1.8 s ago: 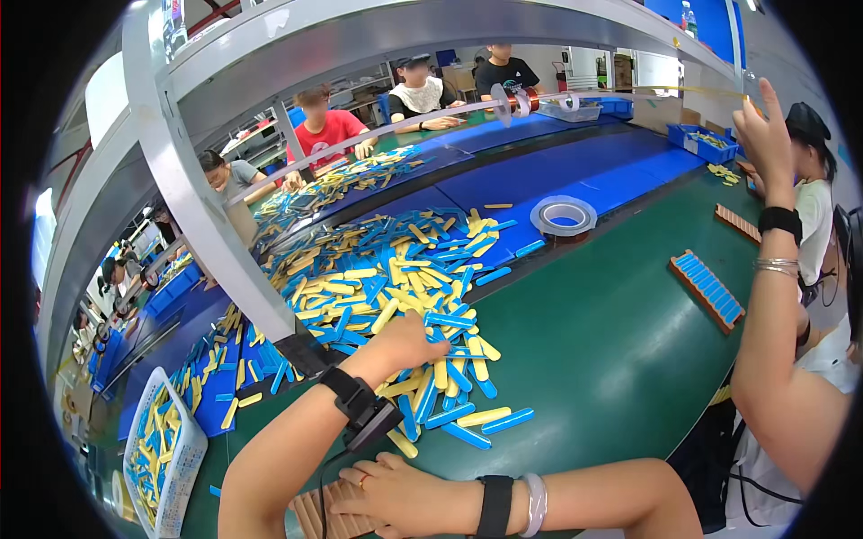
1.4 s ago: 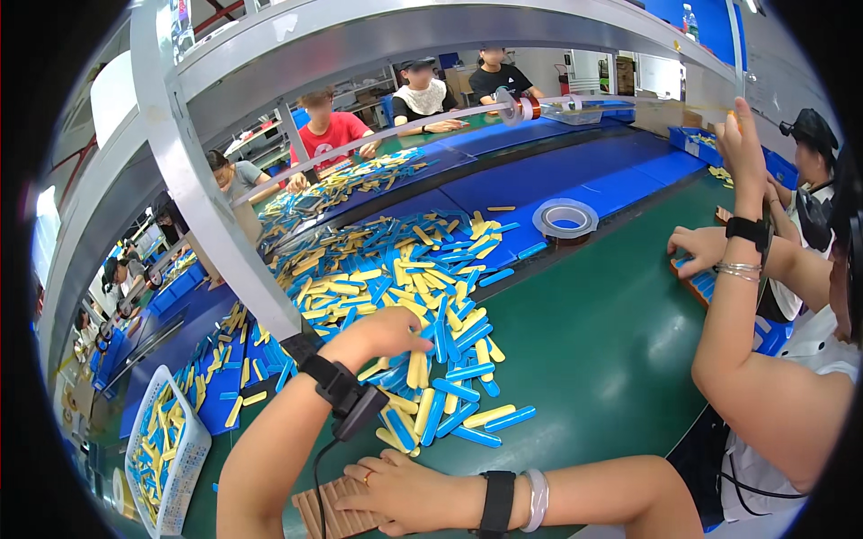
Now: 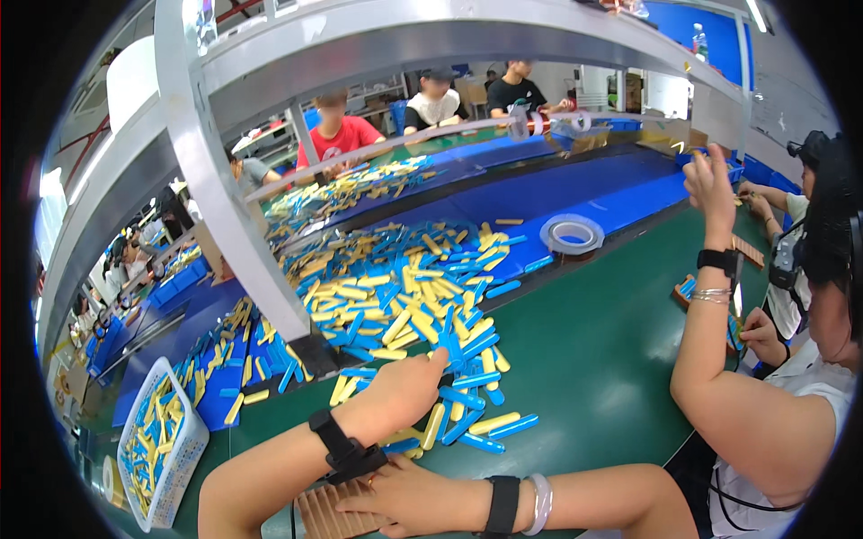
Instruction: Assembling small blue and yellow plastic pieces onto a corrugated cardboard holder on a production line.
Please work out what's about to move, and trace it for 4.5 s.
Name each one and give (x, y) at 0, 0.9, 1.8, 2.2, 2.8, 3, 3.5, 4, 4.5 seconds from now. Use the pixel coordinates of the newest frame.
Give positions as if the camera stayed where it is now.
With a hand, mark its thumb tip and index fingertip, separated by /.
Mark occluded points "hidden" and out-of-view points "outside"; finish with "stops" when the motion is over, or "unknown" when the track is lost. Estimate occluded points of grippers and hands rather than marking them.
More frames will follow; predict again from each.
brown corrugated holder: (344, 509) (353, 512) (373, 517) stops
handful of blue and yellow plastic pieces: (442, 361) (302, 359) (326, 450) (354, 469) (350, 485) (358, 496) (347, 483) (333, 461) (341, 462)
blue and yellow plastic piece: hidden hidden (370, 463) (400, 500) (407, 506) stops
blue and yellow plastic piece: hidden hidden hidden hidden hidden hidden hidden (362, 445) (407, 515)
left hand: (429, 391)/(437, 366) (314, 352)/(323, 334) (334, 453)/(340, 430) (363, 478)/(373, 442) (364, 490)/(370, 462) (370, 502)/(382, 471) (354, 492)/(367, 460) (339, 467)/(346, 433) (356, 478)/(351, 429)
right hand: (390, 524)/(343, 502) (385, 526)/(346, 498) (387, 460)/(395, 452) (414, 495)/(404, 465) (414, 480)/(421, 476) (380, 444)/(388, 451) (350, 473)/(367, 461) (390, 457)/(407, 449) outside/(410, 532)

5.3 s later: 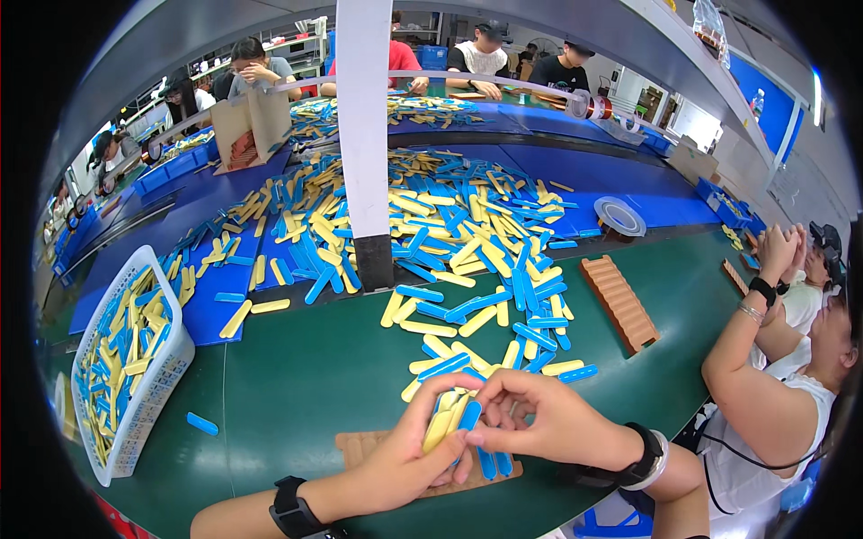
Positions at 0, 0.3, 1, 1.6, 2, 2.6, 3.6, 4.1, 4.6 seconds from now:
handful of blue and yellow plastic pieces: (445, 420) (371, 368) (411, 383) (359, 452) (347, 440) (356, 467) (363, 482) (344, 462) (349, 452)
blue and yellow plastic piece: (471, 415) (479, 435) (470, 452) stops
blue and yellow plastic piece: hidden hidden hidden (440, 394) (456, 462) hidden (444, 457) stops
blue and yellow plastic piece: hidden hidden hidden hidden hidden (378, 452) (428, 458) (404, 461) (404, 461)
blue and yellow plastic piece: hidden hidden hidden hidden hidden hidden (395, 472) (417, 464) (437, 456)
left hand: (465, 431)/(471, 384) (394, 375)/(392, 342) (431, 380)/(433, 348) (371, 457)/(384, 418) (356, 442)/(372, 410) (373, 472)/(390, 439) (381, 488)/(397, 460) (368, 459)/(376, 453) (361, 467)/(367, 442)
right hand: (476, 431)/(479, 416) (483, 428)/(491, 415) (460, 418)/(462, 379) (438, 393)/(443, 404) (464, 516)/(458, 473) (400, 458)/(399, 436) (469, 480)/(452, 459) (458, 444)/(457, 434) (455, 504)/(453, 488)

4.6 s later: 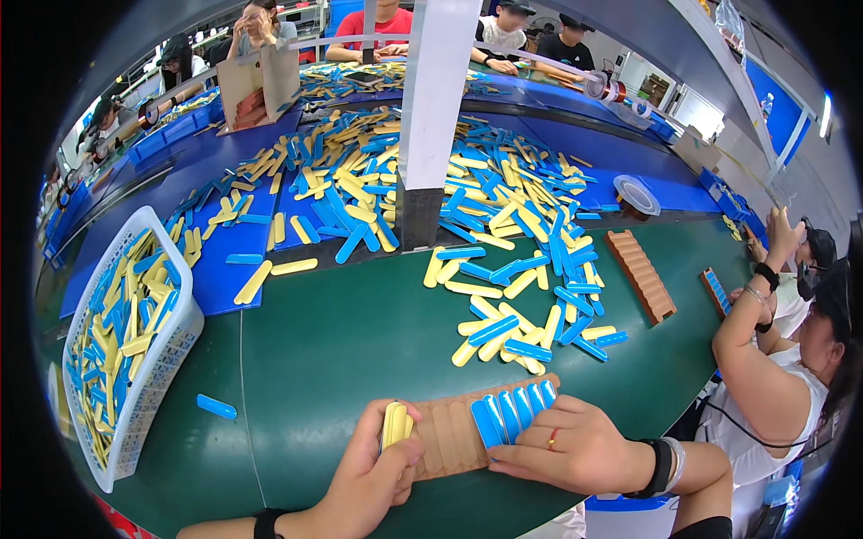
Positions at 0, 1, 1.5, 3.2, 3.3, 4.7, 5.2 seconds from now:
handful of blue and yellow plastic pieces: (396, 427) (398, 428) (447, 474) (376, 408) stops
blue and yellow plastic piece: (484, 424) (477, 429) hidden (464, 444) (464, 444) hidden hidden
blue and yellow plastic piece: hidden hidden hidden (454, 412) (454, 414) (444, 445) (444, 445)
left hand: (412, 443)/(415, 415) (413, 446)/(423, 418) (466, 487)/(476, 435) (389, 411)/(397, 373) (385, 409)/(394, 372) (379, 408)/(388, 371) unknown
right hand: (508, 473)/(507, 456) (515, 469)/(490, 451) (466, 474)/(449, 428) (469, 396)/(463, 394) (467, 412)/(459, 404) (461, 357)/(460, 340) (488, 453)/(474, 417)

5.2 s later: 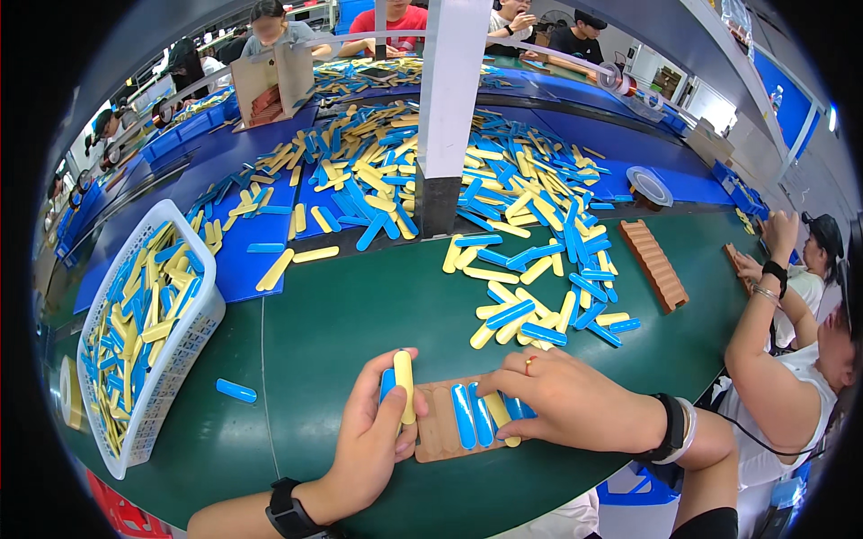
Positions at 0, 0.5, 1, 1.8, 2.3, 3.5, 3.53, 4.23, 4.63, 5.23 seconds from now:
handful of blue and yellow plastic pieces: (394, 385) (394, 384) (395, 382) (362, 388) (377, 381) (392, 397) stops
blue and yellow plastic piece: (502, 418) (461, 403) (447, 418) stops
blue and yellow plastic piece: hidden hidden (401, 382) (431, 420) (426, 422) (433, 432) stops
right hand: (505, 435)/(492, 398) (478, 406)/(469, 397) (450, 412)/(427, 377) (449, 415)/(456, 391) (460, 470)/(442, 459) (509, 453)/(476, 420) (510, 453)/(476, 420) (497, 448)/(460, 419) (488, 443)/(457, 418) (496, 440)/(483, 417)

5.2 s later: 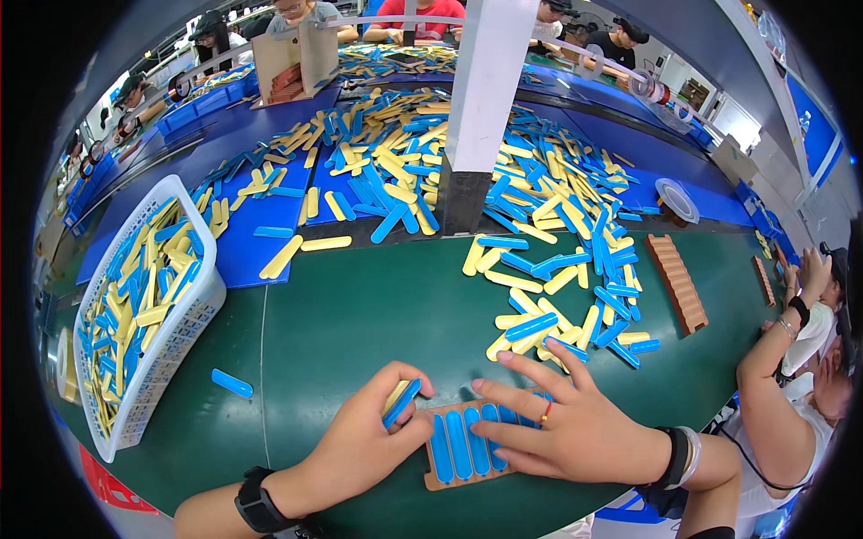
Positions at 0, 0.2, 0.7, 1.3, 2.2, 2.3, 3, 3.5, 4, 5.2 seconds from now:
brown corrugated holder: (502, 438) (502, 438) (502, 438) (502, 438) (502, 438) (502, 438) (522, 447) (650, 410) (729, 283) (725, 276)
left hand: (430, 421)/(427, 399) (429, 419)/(428, 398) (426, 416)/(424, 399) (420, 416)/(421, 402) (418, 416)/(421, 402) (417, 415)/(419, 400) (407, 410)/(416, 394) (391, 380)/(401, 379) (373, 389)/(384, 382) (376, 396)/(385, 392)
right hand: (504, 459)/(493, 434) (504, 458)/(496, 433) (518, 453)/(508, 429) (532, 454)/(516, 432) (543, 448)/(538, 423) (541, 453)/(538, 428) (556, 465)/(541, 402) (645, 422)/(640, 368) (712, 315)/(716, 273) (688, 258)/(716, 250)

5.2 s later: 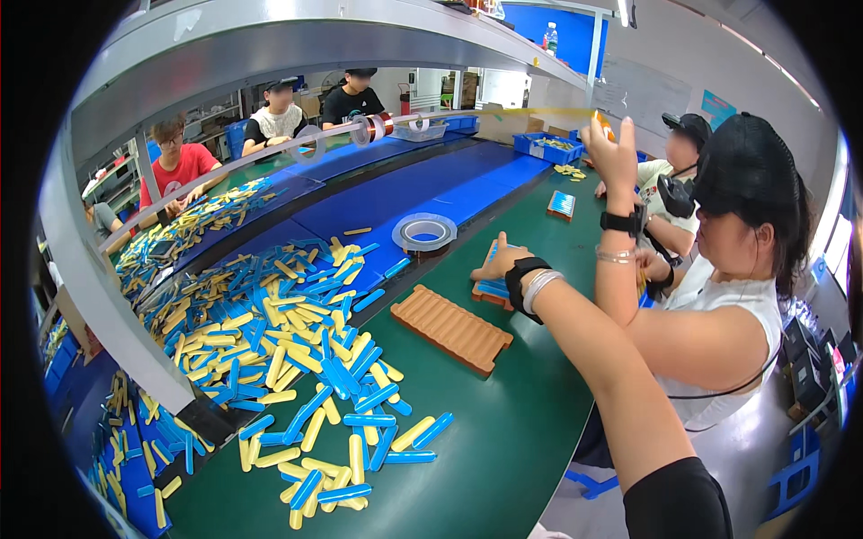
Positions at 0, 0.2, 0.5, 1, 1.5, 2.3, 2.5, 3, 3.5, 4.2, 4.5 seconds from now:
brown corrugated holder: (499, 280) (503, 283) (520, 313) stops
brown corrugated holder: (452, 329) (452, 329) (452, 329) (434, 396) outside outside stops
blue and yellow plastic piece: hidden hidden hidden hidden hidden outside outside outside (367, 521) outside outside
right hand: (472, 274)/(502, 237) (496, 296)/(498, 245) (467, 314)/(461, 255) (456, 449)/(430, 388) outside outside/(357, 517) outside/(349, 527) outside (360, 515)/(358, 505) outside/(321, 518) outside

